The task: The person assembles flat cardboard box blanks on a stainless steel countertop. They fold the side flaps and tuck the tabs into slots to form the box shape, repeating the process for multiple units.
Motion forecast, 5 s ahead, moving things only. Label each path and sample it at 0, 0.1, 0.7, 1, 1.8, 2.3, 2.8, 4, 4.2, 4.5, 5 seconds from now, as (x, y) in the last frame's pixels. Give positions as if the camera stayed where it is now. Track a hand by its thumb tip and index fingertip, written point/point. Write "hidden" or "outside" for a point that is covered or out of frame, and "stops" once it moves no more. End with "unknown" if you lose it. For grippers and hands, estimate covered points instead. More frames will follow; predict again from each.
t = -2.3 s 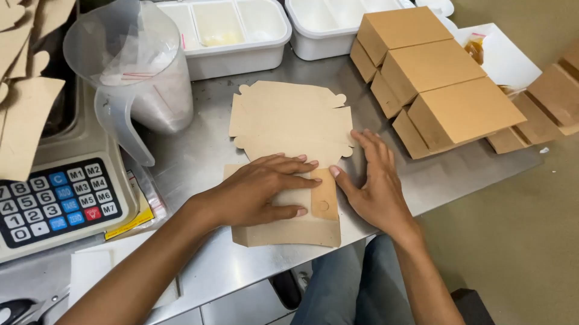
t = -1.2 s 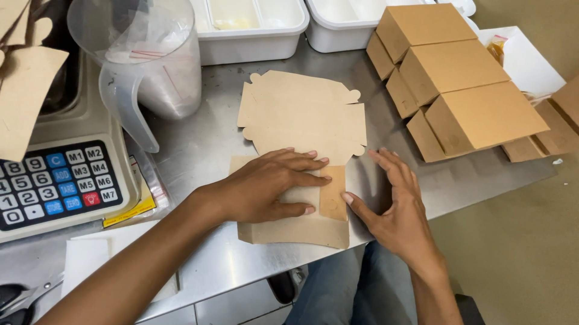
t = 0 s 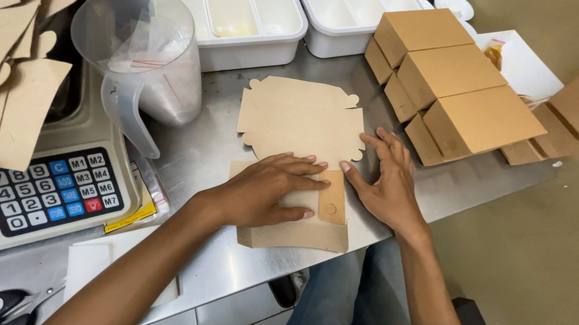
right hand: (342, 164)/(361, 134) (345, 165)/(363, 135) (344, 221)/(360, 172) (346, 217)/(363, 176) (341, 181)/(365, 145) (343, 168)/(365, 135) (350, 171)/(370, 139) (342, 198)/(359, 161) (342, 190)/(358, 155) (341, 182)/(359, 147) (341, 171)/(357, 140)

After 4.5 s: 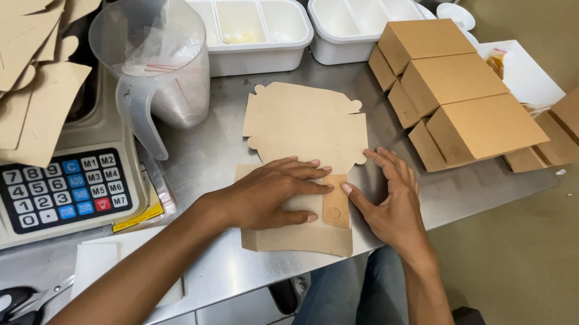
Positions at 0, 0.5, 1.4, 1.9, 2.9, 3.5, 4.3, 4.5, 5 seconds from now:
flat brown cardboard box blank: (301, 165) (302, 164) (302, 164) (303, 165) (303, 166) (305, 165) (312, 168) (313, 167) (307, 166)
left hand: (314, 219)/(333, 191) (315, 219)/(333, 192) (314, 217)/(332, 191) (315, 220)/(332, 192) (313, 187)/(323, 176) (262, 153)/(244, 171) (281, 175)/(288, 171) (280, 192)/(288, 175) (285, 201)/(287, 174)
right hand: (346, 187)/(363, 153) (346, 176)/(362, 146) (346, 197)/(366, 152) (350, 212)/(364, 174) (345, 176)/(367, 148) (348, 169)/(368, 147) (359, 169)/(369, 147) (369, 170)/(372, 148) (311, 228)/(300, 213)

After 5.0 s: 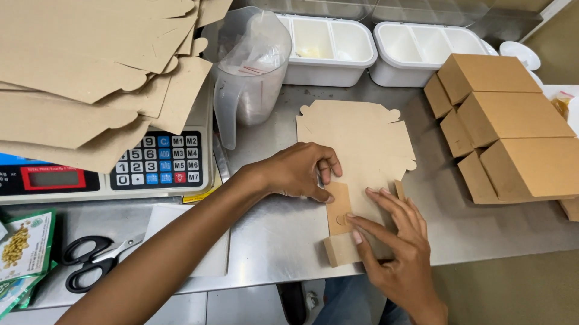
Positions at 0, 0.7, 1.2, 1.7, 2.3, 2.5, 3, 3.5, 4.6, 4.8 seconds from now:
left hand: (331, 205)/(336, 180) (332, 233)/(341, 178) (328, 220)/(337, 175) (327, 200)/(335, 174) (325, 188)/(335, 168) (324, 184)/(335, 167) (320, 177)/(335, 168) (329, 227)/(341, 172) (330, 221)/(340, 172) (330, 216)/(339, 171)

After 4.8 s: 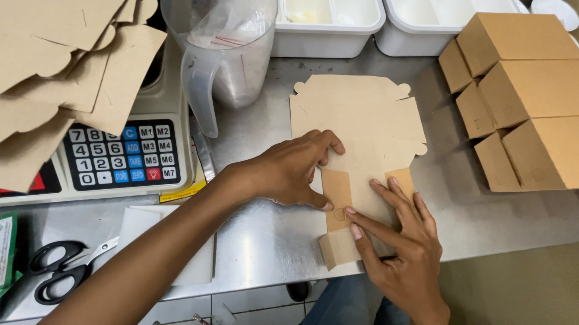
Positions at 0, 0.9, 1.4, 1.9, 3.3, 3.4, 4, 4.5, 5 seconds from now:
left hand: (328, 211)/(338, 159) (325, 194)/(337, 155) (326, 183)/(337, 153) (321, 169)/(336, 150) (329, 226)/(342, 158) (330, 222)/(341, 158) (330, 205)/(340, 159) (331, 192)/(339, 159) (324, 178)/(339, 156)

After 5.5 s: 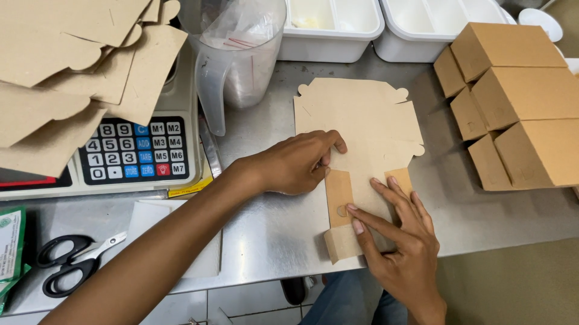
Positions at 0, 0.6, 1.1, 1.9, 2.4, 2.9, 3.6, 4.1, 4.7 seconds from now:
flat brown cardboard box blank: (361, 165) (364, 166) (364, 166) (364, 167) (369, 168) (403, 158) (446, 155) (399, 205) (346, 215)
left hand: (321, 166)/(341, 157) (333, 224)/(345, 161) (331, 209)/(344, 161) (325, 169)/(338, 168) (327, 194)/(329, 179) (368, 160)/(364, 148) (384, 145)/(374, 132) (365, 128)/(373, 124) (356, 146)/(342, 109)
right hand: (356, 223)/(349, 208) (358, 224)/(349, 209) (358, 224)/(350, 208) (371, 226)/(368, 194) (460, 217)/(412, 194) (481, 239)/(467, 207) (497, 213)/(480, 196) (469, 197)/(458, 202) (424, 198)/(414, 197)

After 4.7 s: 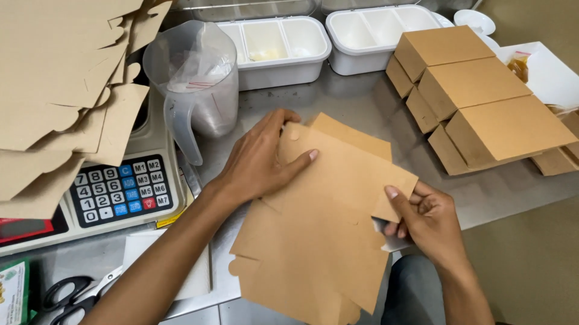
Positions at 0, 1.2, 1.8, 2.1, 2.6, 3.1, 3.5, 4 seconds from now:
flat brown cardboard box blank: (319, 217) (308, 226) (306, 225) (311, 217) (309, 219) (307, 209) stops
left hand: (313, 154)/(298, 124) (336, 215)/(340, 174) (334, 215)/(338, 175) (343, 207)/(338, 159) (338, 213)/(340, 165) (340, 208)/(342, 152) (343, 213)/(349, 173) (334, 196)/(347, 174)
right hand: (388, 190)/(381, 191) (389, 204)/(381, 187) (392, 194)/(383, 182) (390, 182)/(385, 151) (392, 194)/(388, 157) (350, 195)/(382, 133) (351, 205)/(372, 140) (355, 192)/(371, 131)

